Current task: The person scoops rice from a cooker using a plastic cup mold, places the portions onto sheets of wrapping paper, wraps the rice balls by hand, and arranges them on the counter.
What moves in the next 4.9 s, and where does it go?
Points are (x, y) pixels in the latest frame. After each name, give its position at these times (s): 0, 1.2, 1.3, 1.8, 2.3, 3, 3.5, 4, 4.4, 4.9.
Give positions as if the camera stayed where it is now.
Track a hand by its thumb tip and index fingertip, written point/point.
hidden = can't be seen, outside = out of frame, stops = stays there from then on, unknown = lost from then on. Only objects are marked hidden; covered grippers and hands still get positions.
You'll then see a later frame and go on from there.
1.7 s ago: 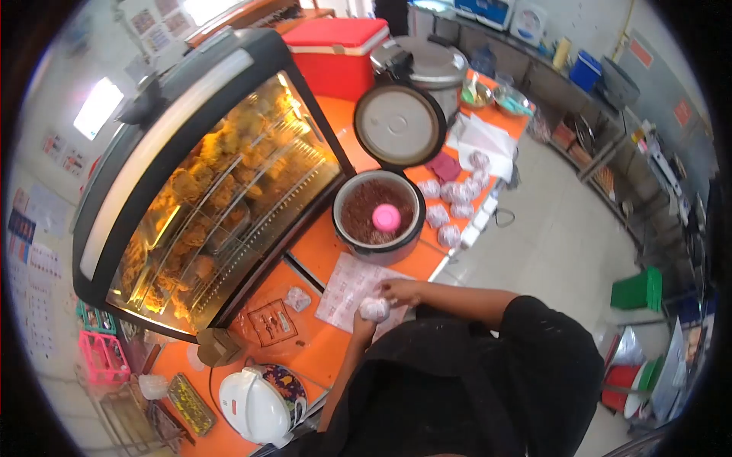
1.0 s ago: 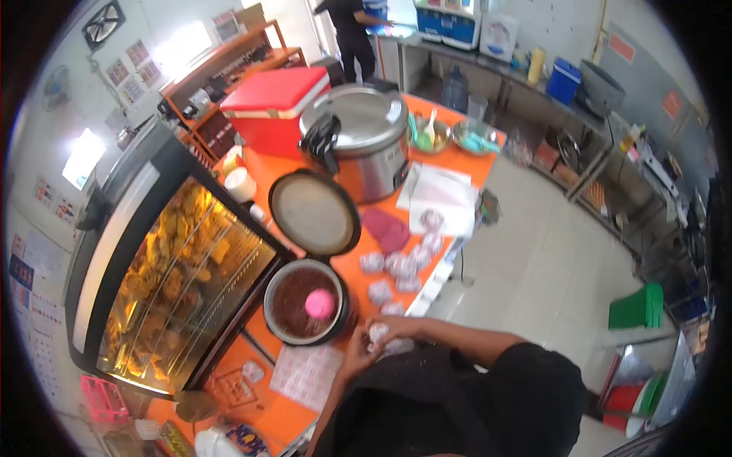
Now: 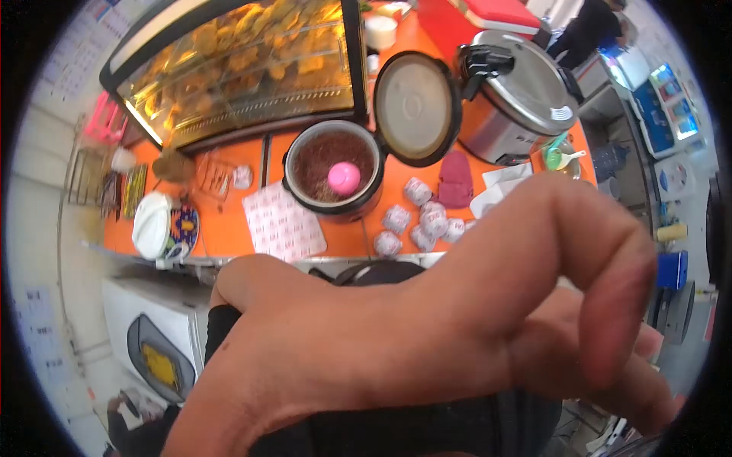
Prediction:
pink plastic cup mold: (343, 177) (338, 170) (338, 168) (353, 159) (339, 180) (330, 161) (323, 178) (344, 181) (330, 185) (353, 158)
left hand: (219, 427)/(637, 303) (244, 212)/(258, 214) (242, 208)/(255, 210) (302, 215)/(312, 217) (320, 205)/(331, 204) (316, 208)/(303, 192) (309, 205)/(292, 178) (327, 214)/(330, 220) (324, 209)/(328, 216) (312, 214)/(315, 205)
right hand: (517, 220)/(519, 232) (339, 171)/(342, 165) (342, 176)/(344, 165) (361, 167)/(359, 151) (343, 187)/(347, 176) (329, 170)/(338, 165) (320, 177)/(331, 181) (352, 188)/(355, 177) (332, 186)/(337, 183) (359, 170)/(356, 154)

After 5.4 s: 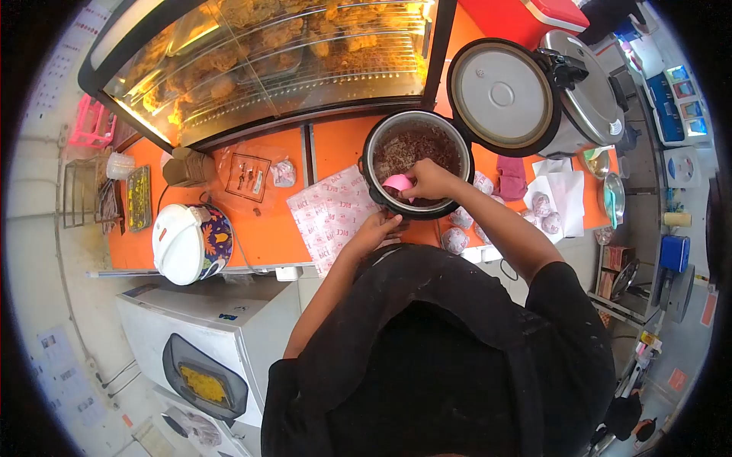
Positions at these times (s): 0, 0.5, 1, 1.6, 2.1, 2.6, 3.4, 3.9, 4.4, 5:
pink plastic cup mold: (398, 184) (408, 175) (417, 176) (395, 176) (419, 165) (432, 172) (359, 226) (354, 221) (332, 225) (342, 210)
molded portion of red rice: hidden hidden hidden hidden (432, 171) (448, 177) (360, 232) (345, 223) (339, 231) (332, 240)
left hand: (400, 214)/(401, 211) (399, 215)/(399, 213) (391, 214)/(377, 196) (385, 227)/(383, 202) (361, 238)/(335, 217) (338, 230)/(327, 218) (312, 233)/(310, 229) (315, 229)/(317, 229) (313, 227)/(311, 228) (306, 212)/(305, 208)
right hand: (405, 196)/(411, 186) (420, 181)/(420, 175) (418, 186)/(430, 179) (407, 180)/(415, 177) (456, 160)/(440, 170) (475, 171)/(447, 163) (390, 213)/(355, 217) (361, 215)/(345, 209) (322, 241)/(322, 228) (334, 240)/(343, 208)

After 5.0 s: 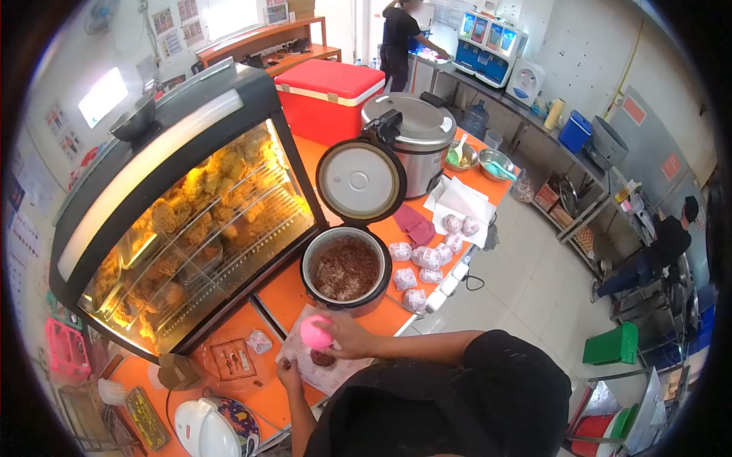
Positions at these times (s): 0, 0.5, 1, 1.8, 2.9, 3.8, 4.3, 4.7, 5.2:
pink plastic cup mold: (317, 331) (328, 265) stops
left hand: (295, 359)/(292, 357) (310, 378)/(309, 374) (305, 376)/(301, 369) (318, 374)/(317, 372) (313, 361)/(309, 361) (312, 365)/(301, 362) (318, 368)/(313, 367) (322, 374)/(314, 365) (312, 363)/(313, 362)
right hand: (325, 351)/(314, 323) (310, 338)/(295, 311) (337, 376)/(318, 357) (339, 378)/(320, 358) (325, 346)/(323, 345) (323, 340)/(321, 335) (334, 348)/(331, 345) (339, 347)/(333, 344) (332, 340)/(328, 338)

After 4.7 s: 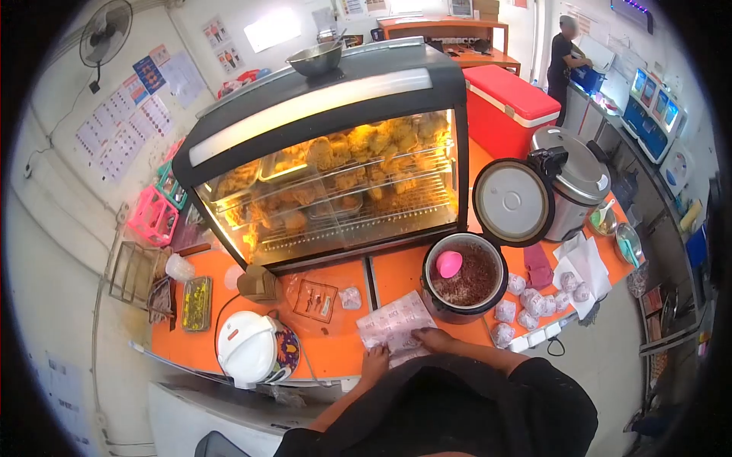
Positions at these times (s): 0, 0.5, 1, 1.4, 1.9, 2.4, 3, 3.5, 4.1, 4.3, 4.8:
pink-printed rice wrapping paper: (400, 342) (397, 338) (397, 343) (398, 342) (400, 341) (414, 338) (455, 340) (564, 298) (559, 291) stops
left hand: (386, 354)/(384, 343) (384, 340)/(385, 340) (390, 342)/(392, 332) (397, 351)/(403, 336) (400, 350)/(408, 337) (410, 345)/(411, 330) (447, 339)/(439, 316) (420, 343)/(404, 326) (410, 341)/(405, 327) (412, 335)/(410, 323) (413, 326)/(405, 313)
right hand: (416, 340)/(411, 334) (413, 331)/(411, 327) (407, 338)/(402, 335) (404, 336)/(399, 331) (405, 327)/(414, 318) (406, 331)/(420, 324) (448, 327)/(441, 335) (570, 287)/(567, 296) (529, 259)/(532, 260) (470, 261)/(467, 253) (463, 271)/(453, 263)

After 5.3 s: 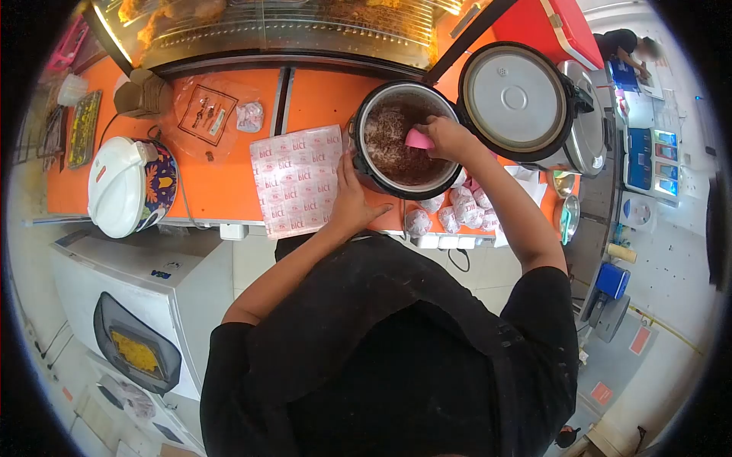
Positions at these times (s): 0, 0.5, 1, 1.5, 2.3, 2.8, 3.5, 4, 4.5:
pink plastic cup mold: (419, 138) (408, 156) (390, 163) (386, 141) (375, 148) (373, 125) (410, 141) (375, 159) (387, 145)
left hand: (390, 205)/(348, 152) (394, 198)/(350, 152) (399, 199)/(357, 154) (388, 199)/(345, 149) (383, 196)/(351, 147) (371, 193)/(350, 140) (378, 202)/(349, 144) (381, 198)/(351, 143) (381, 195)/(353, 141)
right hand: (433, 151)/(419, 131) (425, 170)/(409, 149) (404, 168)/(397, 160) (401, 146)/(401, 140) (393, 147)/(390, 148) (377, 138)/(386, 133) (418, 155)/(423, 144) (387, 159)/(387, 159) (402, 166)/(403, 134)

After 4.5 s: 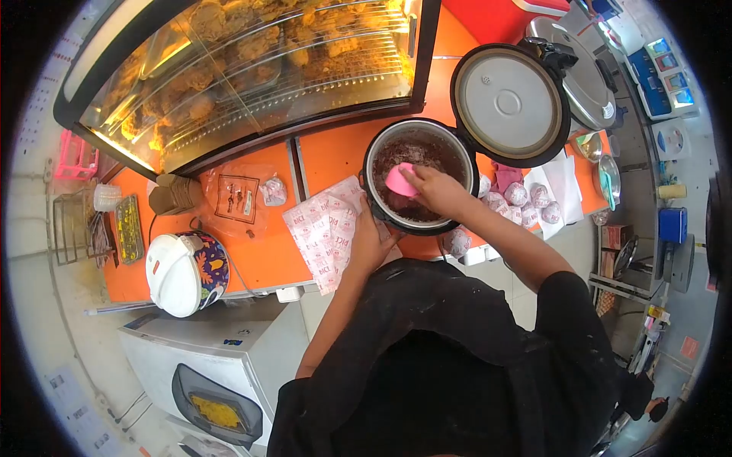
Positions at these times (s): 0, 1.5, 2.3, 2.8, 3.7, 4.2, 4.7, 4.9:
pink plastic cup mold: (401, 179) (421, 187) (405, 184) (374, 238) (317, 237) (317, 241) (330, 230) (371, 203)
molded portion of red rice: hidden hidden (404, 187) (373, 240) hidden hidden (325, 244) (325, 244)
left hand: (404, 231)/(361, 191) (402, 233)/(363, 195) (392, 236)/(358, 202) (326, 245)/(304, 225) (304, 244)/(303, 245) (283, 219)/(283, 225) (291, 223)/(287, 226) (293, 226)/(292, 222)
right hand: (415, 197)/(404, 168) (424, 200)/(428, 181) (420, 181)/(412, 178) (402, 224)/(372, 216) (315, 251)/(317, 230) (317, 255)/(315, 231) (325, 243)/(340, 215) (359, 215)/(389, 186)

